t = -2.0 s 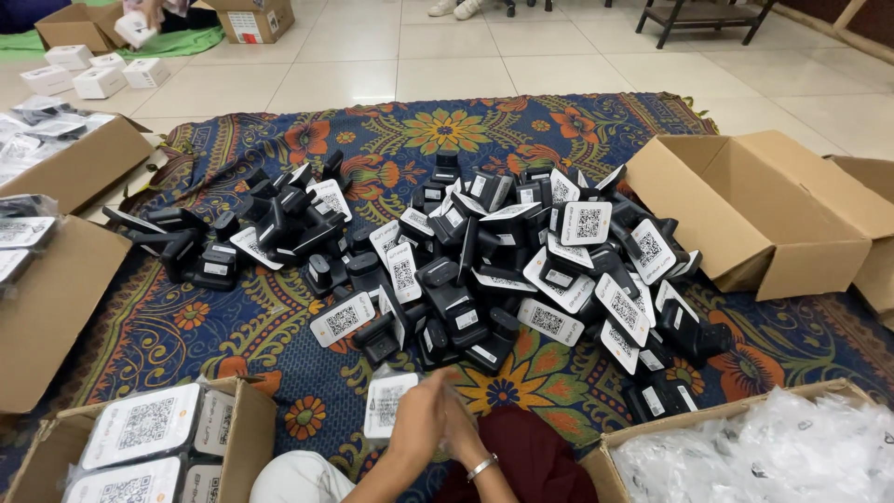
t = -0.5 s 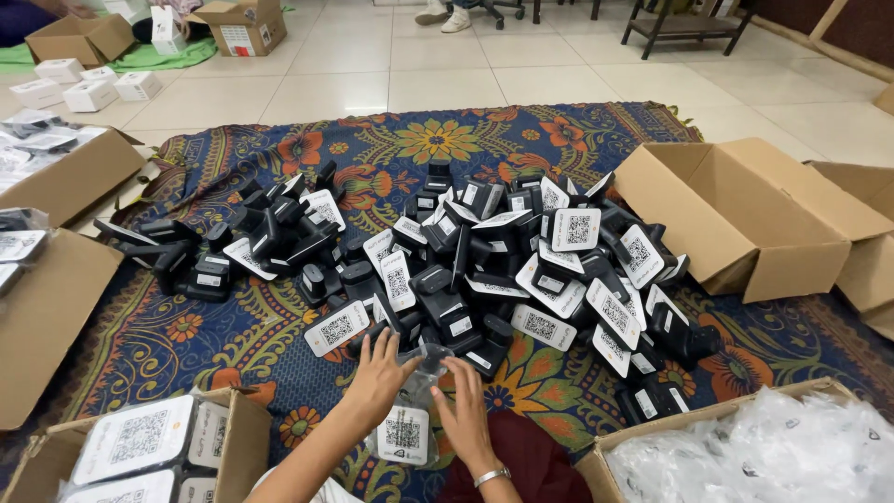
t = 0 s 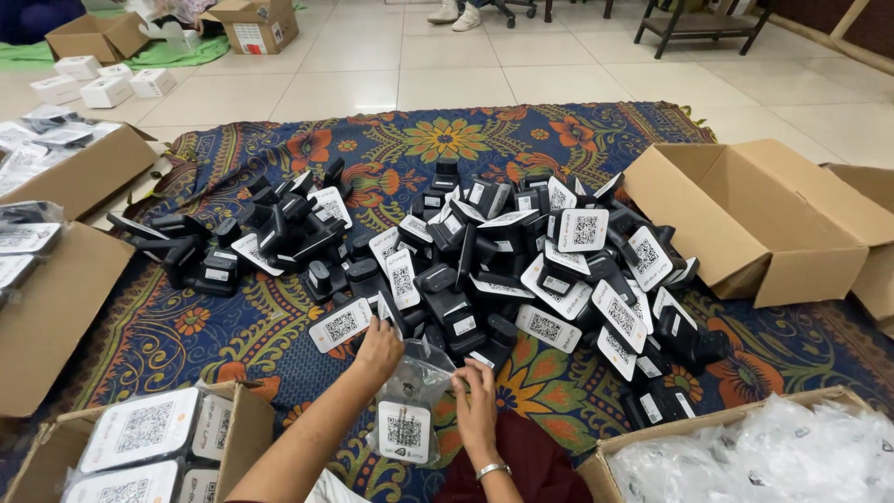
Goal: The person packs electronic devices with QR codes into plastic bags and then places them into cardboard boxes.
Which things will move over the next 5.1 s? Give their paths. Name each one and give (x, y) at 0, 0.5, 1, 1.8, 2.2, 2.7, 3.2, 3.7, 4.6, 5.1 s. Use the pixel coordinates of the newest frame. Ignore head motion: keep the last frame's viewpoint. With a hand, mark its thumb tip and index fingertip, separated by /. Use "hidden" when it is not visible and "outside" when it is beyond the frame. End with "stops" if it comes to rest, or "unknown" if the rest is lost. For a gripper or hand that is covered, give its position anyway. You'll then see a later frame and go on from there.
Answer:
QR code device in clear plastic bag: (405, 428) (406, 426) (409, 428) (424, 448) (415, 428) (375, 403) (194, 458) (89, 442) (75, 436) (75, 436)
left hand: (392, 348)/(390, 340) (372, 341)/(380, 321) (422, 358)/(424, 361) (434, 457)/(430, 418) (416, 399)/(396, 405) (350, 430)/(352, 435) outside/(177, 500) (125, 453)/(104, 479) (168, 443)/(161, 448) (507, 376)/(497, 375)
right hand: (455, 376)/(454, 379) (461, 371)/(470, 360) (429, 394)/(430, 388) (446, 397)/(435, 407) (435, 405)/(449, 411) (381, 433)/(411, 380) (217, 477)/(210, 414) (147, 472)/(88, 456) (224, 476)/(181, 461) (569, 389)/(566, 372)

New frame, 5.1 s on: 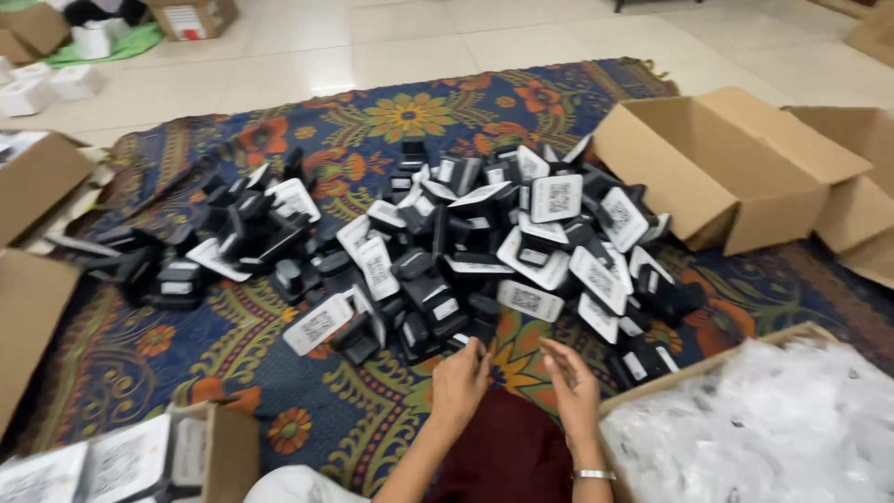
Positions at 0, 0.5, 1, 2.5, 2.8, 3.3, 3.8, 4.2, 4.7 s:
clear plastic bag: hidden (652, 417) (627, 377) (407, 392) (398, 387) (388, 358) (382, 407) (394, 413) (411, 439)
left hand: (487, 354)/(477, 354) (650, 429)/(656, 417) (614, 357)/(609, 354) (375, 348)/(350, 347) (367, 348)/(371, 352) (337, 336)/(349, 316) (381, 350)/(388, 333) (414, 360)/(410, 355) (422, 392)/(428, 398)
right hand: (549, 358)/(545, 342) (689, 385)/(695, 380) (639, 352)/(661, 337) (431, 377)/(430, 370) (430, 377)/(427, 375) (460, 357)/(419, 374) (461, 359)/(439, 348) (442, 376)/(433, 360) (434, 384)/(445, 378)

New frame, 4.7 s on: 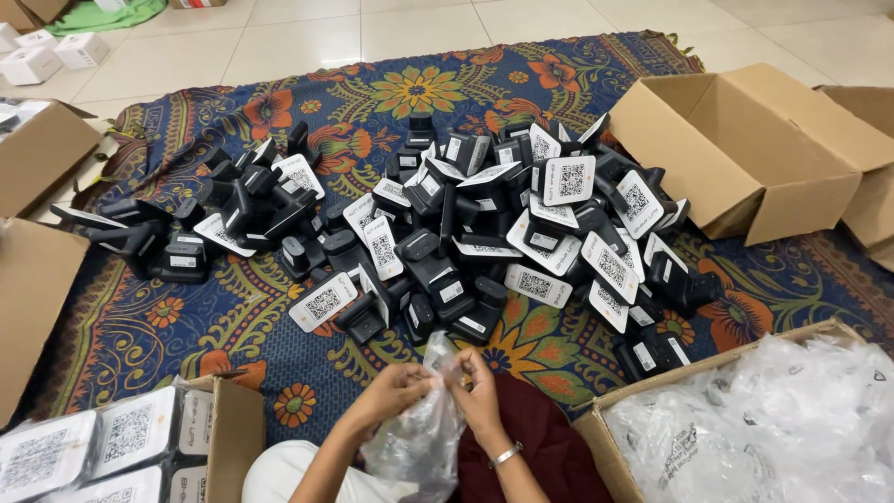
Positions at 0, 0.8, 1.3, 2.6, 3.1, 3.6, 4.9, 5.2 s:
clear plastic bag: (418, 428) (380, 327) (394, 332) (461, 386) (458, 404) (445, 402) (367, 369) (356, 388)
left hand: (430, 382)/(436, 388) (346, 330)/(357, 315) (349, 335)/(350, 318) (414, 314)/(414, 312) (438, 328)/(437, 327) (418, 329)/(406, 323) (446, 401)/(428, 351) (405, 391)/(404, 358)
right hand: (443, 374)/(454, 369) (452, 364)/(436, 370) (468, 360)/(465, 363) (515, 365)/(445, 335) (466, 377)/(439, 345) (456, 388)/(423, 351) (430, 393)/(444, 360) (417, 415)/(425, 369)

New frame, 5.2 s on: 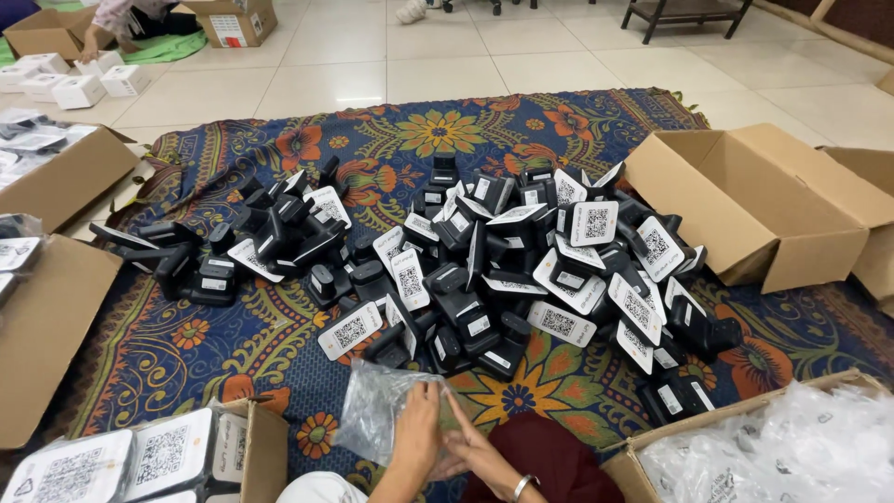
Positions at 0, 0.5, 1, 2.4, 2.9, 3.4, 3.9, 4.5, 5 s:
clear plastic bag: (384, 412) (344, 400) (350, 396) (403, 365) (428, 373) (384, 360) (386, 371) (414, 383) (448, 428)
black device with white QR code panel: (387, 345) (387, 345) (381, 349) (480, 361) (469, 366) (450, 384) (455, 382) (424, 379) (437, 437)
left hand: (433, 417)/(433, 384) (321, 396)/(322, 392) (327, 391)/(329, 391) (403, 333)/(398, 331) (438, 328)/(437, 325) (427, 329)/(424, 326) (437, 374)/(442, 361) (478, 411)/(487, 379) (463, 393)/(467, 378)
right hand: (445, 443)/(452, 396) (460, 407)/(452, 395) (374, 334)/(381, 331) (504, 383)/(492, 377) (500, 384)/(483, 372) (478, 389)/(465, 379) (489, 385)/(470, 388) (458, 401)/(464, 387) (451, 420)/(455, 412)

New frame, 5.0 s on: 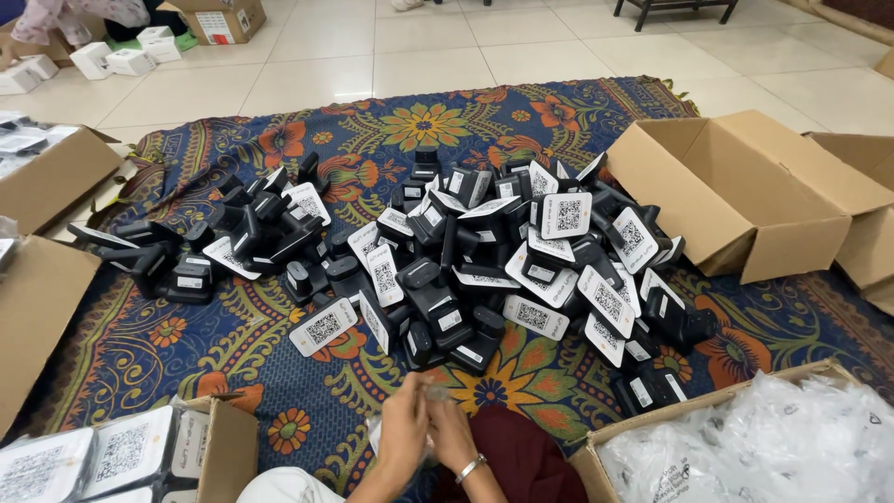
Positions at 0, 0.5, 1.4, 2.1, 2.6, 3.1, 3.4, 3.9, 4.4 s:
clear plastic bag: (408, 425) (409, 446) (402, 433) (399, 420) (406, 408) (404, 420) (407, 431) (416, 434) (416, 405)
black device with white QR code panel: (395, 435) (403, 462) (399, 454) (396, 449) (407, 443) (404, 445) (406, 445) (416, 442) (416, 405)
left hand: (420, 390)/(424, 374) (380, 387)/(395, 365) (404, 397)/(416, 397) (368, 349)/(367, 351) (359, 345)/(367, 348) (392, 370)/(392, 360) (416, 386)/(410, 379) (432, 449)/(422, 405) (397, 378)/(384, 381)
right hand: (414, 416)/(420, 408) (400, 422)/(407, 416) (417, 419)/(397, 409) (433, 398)/(431, 368) (459, 368)/(459, 350) (412, 403)/(416, 376) (418, 392)/(420, 377) (418, 391)/(419, 390) (436, 378)/(455, 377)

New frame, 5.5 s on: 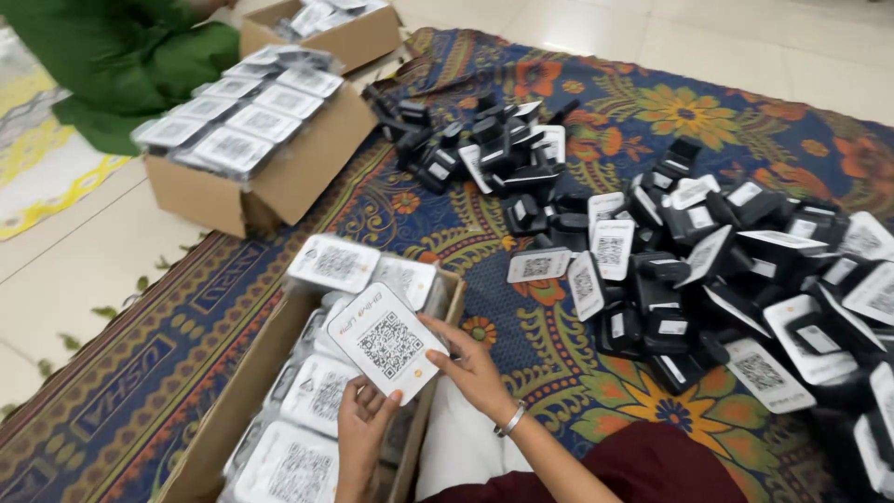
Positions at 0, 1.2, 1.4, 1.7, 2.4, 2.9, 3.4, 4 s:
clear plastic bag: (383, 340) (297, 315) (292, 312) (291, 317) hidden hidden hidden hidden
black device with white QR code panel: (386, 341) (298, 313) (293, 310) (292, 315) hidden hidden hidden hidden
left hand: (396, 394)/(378, 374) (330, 341)/(309, 348) (330, 340)/(320, 338) (330, 341)/(325, 339) (575, 366)/(569, 362) outside outside (792, 376)/(780, 372)
right hand: (428, 355)/(423, 318) (339, 363)/(328, 318) (344, 359)/(329, 321) (346, 360)/(329, 323) (660, 382)/(671, 359) outside outside (818, 448)/(848, 429)

